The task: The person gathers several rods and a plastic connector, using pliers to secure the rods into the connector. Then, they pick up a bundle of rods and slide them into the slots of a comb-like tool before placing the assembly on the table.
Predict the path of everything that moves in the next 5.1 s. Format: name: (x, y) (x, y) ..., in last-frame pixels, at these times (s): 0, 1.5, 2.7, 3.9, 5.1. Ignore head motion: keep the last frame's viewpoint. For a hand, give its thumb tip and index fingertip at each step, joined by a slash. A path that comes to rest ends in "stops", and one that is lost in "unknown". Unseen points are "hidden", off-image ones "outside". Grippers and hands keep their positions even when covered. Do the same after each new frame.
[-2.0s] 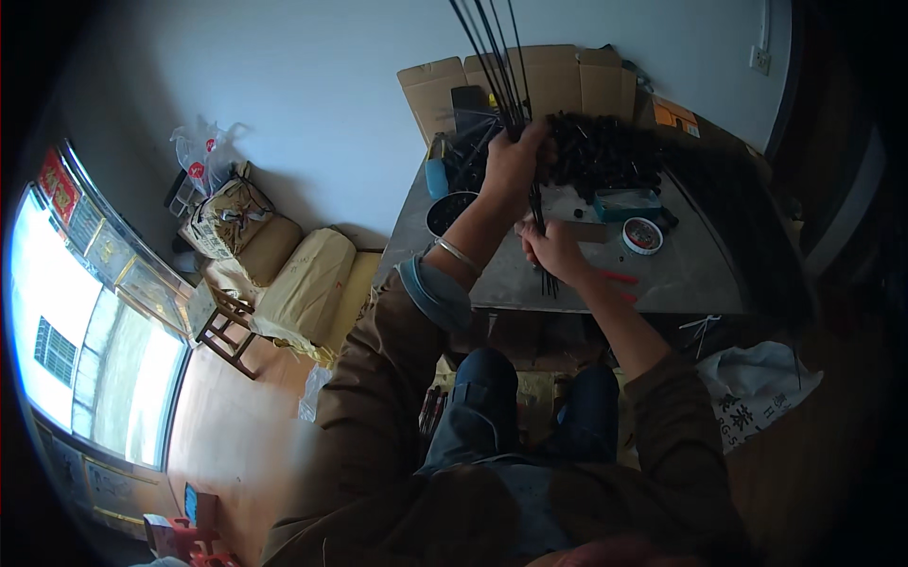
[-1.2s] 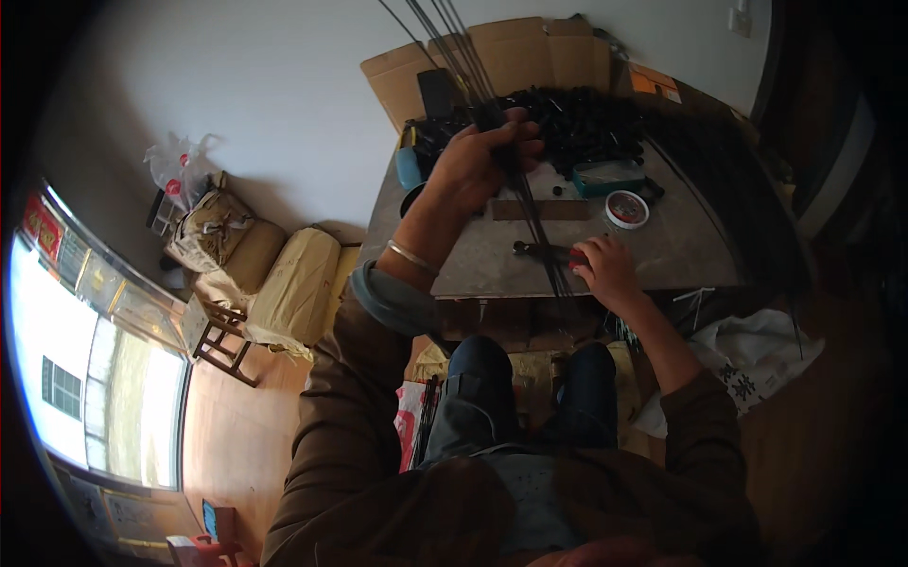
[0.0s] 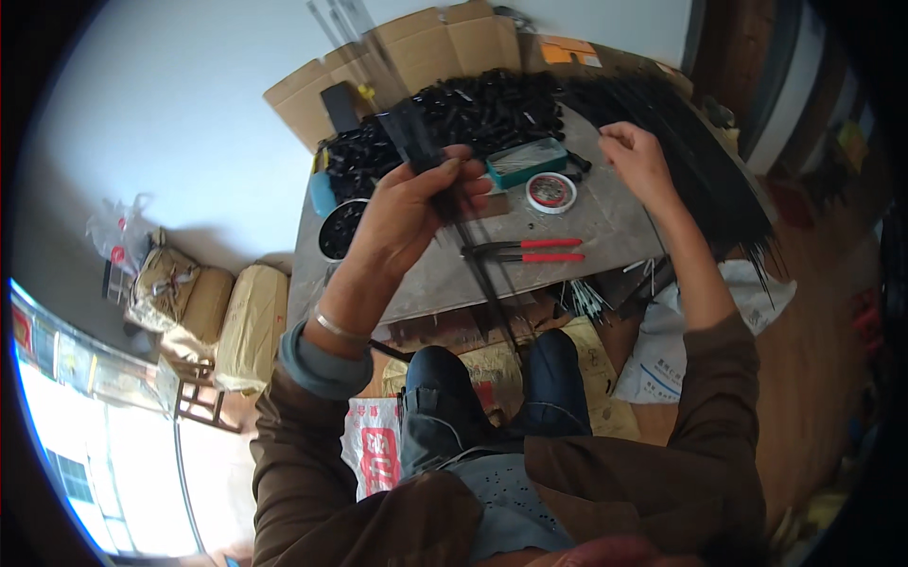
bundle of black rods: (433, 177) (415, 244) (402, 243) (444, 234) (437, 261)
single black rod: (624, 170) (424, 170) (433, 202) hidden (476, 231)
left hand: (449, 156)/(465, 151) (415, 277)/(436, 261) (403, 277)/(430, 270) (408, 228)/(405, 207) (427, 216)/(436, 201)
right hand: (602, 142)/(602, 140) (427, 199)/(418, 194) (436, 240)/(426, 225) (439, 242)/(428, 239) (463, 218)/(470, 227)

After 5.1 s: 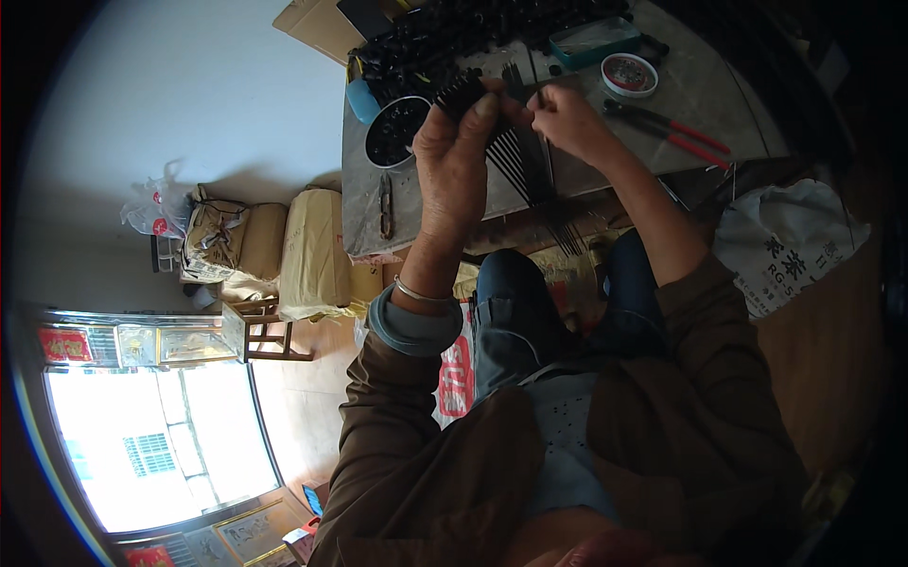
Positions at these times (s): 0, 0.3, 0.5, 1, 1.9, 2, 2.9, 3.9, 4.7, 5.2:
thin metal wire: hidden hidden hidden (574, 41) (506, 70) (507, 69) (503, 67) (489, 76) (491, 83) (483, 76)
left hand: (488, 101)/(497, 83) (493, 104)/(500, 84) (507, 108)/(506, 75) (500, 107)/(508, 90) (493, 98)/(500, 76) (496, 97)/(503, 76) (512, 101)/(519, 79) (509, 117)/(517, 87) (504, 119)/(513, 95) (501, 115)/(510, 91)
right hand: (526, 107)/(536, 116) (530, 87)/(554, 89) (523, 97)/(540, 84) (576, 32)/(578, 32) (524, 62)/(516, 55) (531, 64)/(519, 57) (520, 62)/(520, 52) (498, 71)/(490, 61) (500, 81)/(499, 75) (486, 69)/(493, 65)

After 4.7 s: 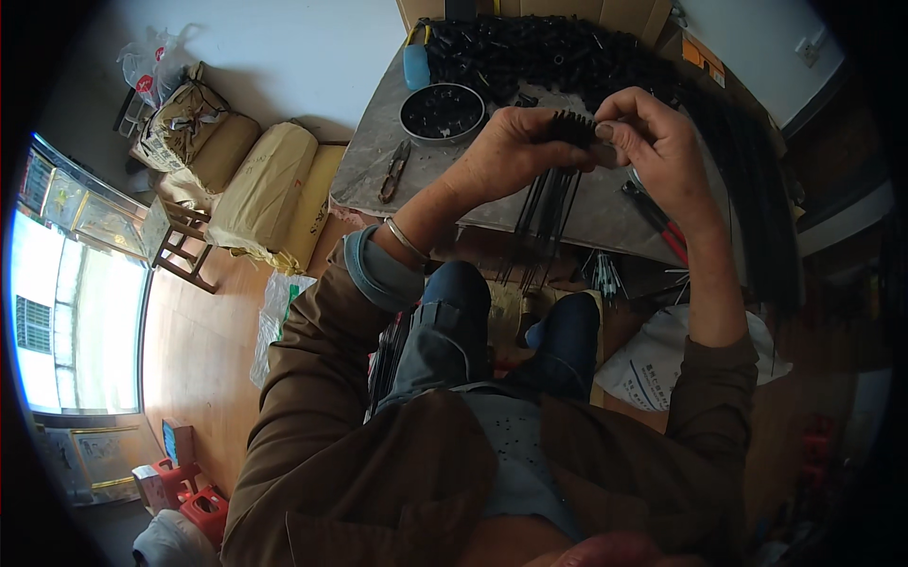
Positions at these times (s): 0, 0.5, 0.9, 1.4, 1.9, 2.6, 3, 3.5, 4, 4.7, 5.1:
bundle of black rods: (552, 187) (551, 184) (552, 184) (551, 179) (549, 180) (551, 177) (550, 193) (563, 189) (564, 205) (571, 217) (571, 216)
thin metal wire: (594, 125) (593, 116) (588, 113) (580, 108) (575, 103) (575, 102) (557, 111) (609, 102) (620, 122) (669, 156) (670, 158)
left hand: (580, 155)/(595, 142) (580, 152)/(594, 138) (579, 153)/(595, 137) (580, 155)/(585, 139) (579, 143)/(590, 133) (581, 136)/(593, 146) (586, 178)/(583, 159) (555, 249)/(562, 176) (560, 266)/(560, 190) (561, 269)/(564, 199) (559, 272)/(566, 199)
right hand: (603, 128)/(604, 124) (601, 114)/(605, 114) (597, 109)/(599, 106) (588, 97)/(591, 90) (580, 89)/(582, 83) (582, 87)/(583, 82) (563, 100)/(570, 95) (676, 64)/(666, 64) (581, 126)/(579, 124) (583, 134)/(578, 130) (581, 133)/(575, 129)

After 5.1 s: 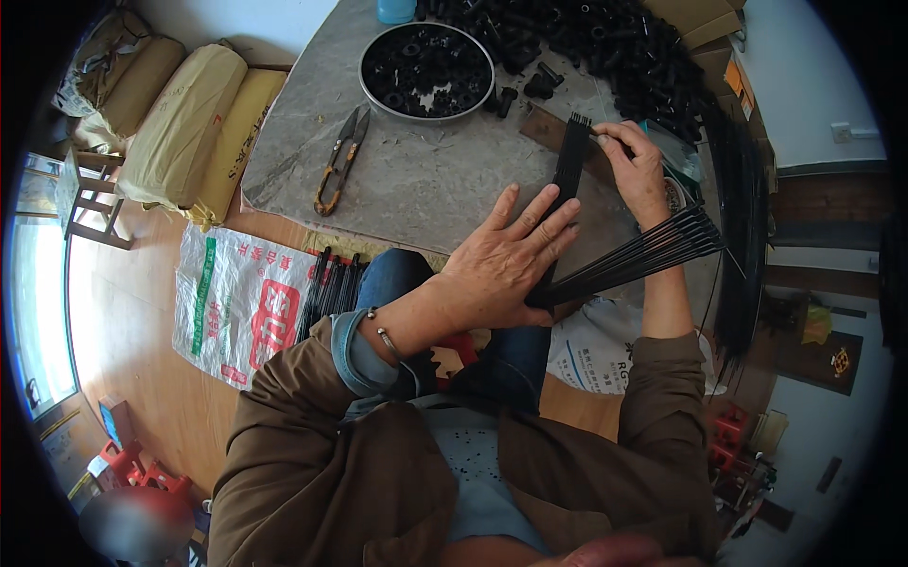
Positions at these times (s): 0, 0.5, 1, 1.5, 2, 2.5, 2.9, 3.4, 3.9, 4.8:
thin metal wire: (718, 237) (705, 229) (687, 213) hidden hidden hidden hidden (688, 207) hidden hidden

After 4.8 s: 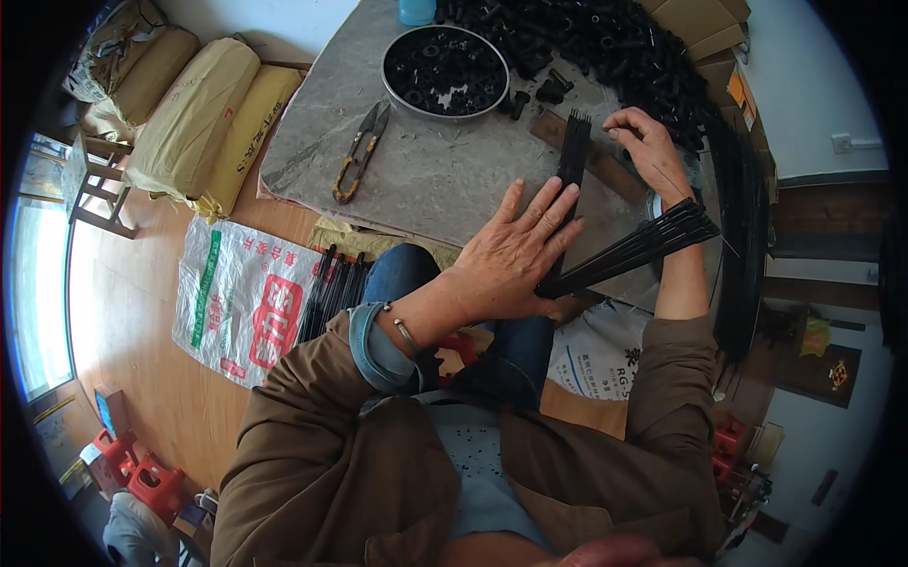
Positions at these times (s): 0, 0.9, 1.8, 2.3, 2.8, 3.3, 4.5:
bundle of black rods: hidden (569, 251) (565, 231) (563, 231) (558, 237) (559, 242) (563, 243)
thin metal wire: hidden (657, 213) (596, 216) (591, 207) (586, 220) (589, 214) (596, 220)
thin metal wire: (600, 129) (580, 118) (582, 119) hidden hidden hidden (565, 131)
right hand: (616, 133)/(612, 126) (605, 130)/(587, 117) (599, 126)/(592, 117) (601, 126)/(600, 115) (672, 138)/(672, 134) (675, 161)/(679, 162) (600, 139)/(596, 135)

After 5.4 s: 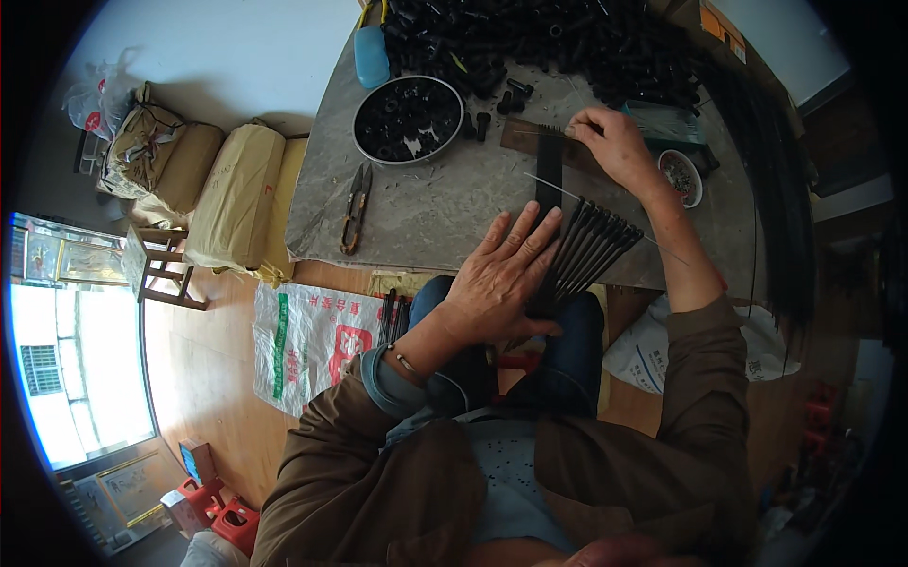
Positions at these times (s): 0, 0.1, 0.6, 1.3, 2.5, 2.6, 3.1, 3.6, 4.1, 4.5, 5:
bundle of black rods: (565, 244) (565, 244) (570, 245) hidden (481, 412) (436, 432) (586, 219) (527, 308) (573, 371) (538, 401) (537, 410)
thin metal wire: (548, 132) (546, 132) (544, 128) hidden hidden hidden hidden (532, 300) (548, 312) (562, 323) (572, 332)
right hand: (574, 128)/(577, 127) (571, 128)/(573, 126) (567, 121)/(565, 116) (589, 101)/(580, 83) (529, 407)/(521, 395) (505, 398)/(498, 373) (500, 356)/(493, 320) (494, 409)/(496, 399) (641, 313)/(589, 293) (631, 357)/(626, 301) (591, 336)/(590, 348)

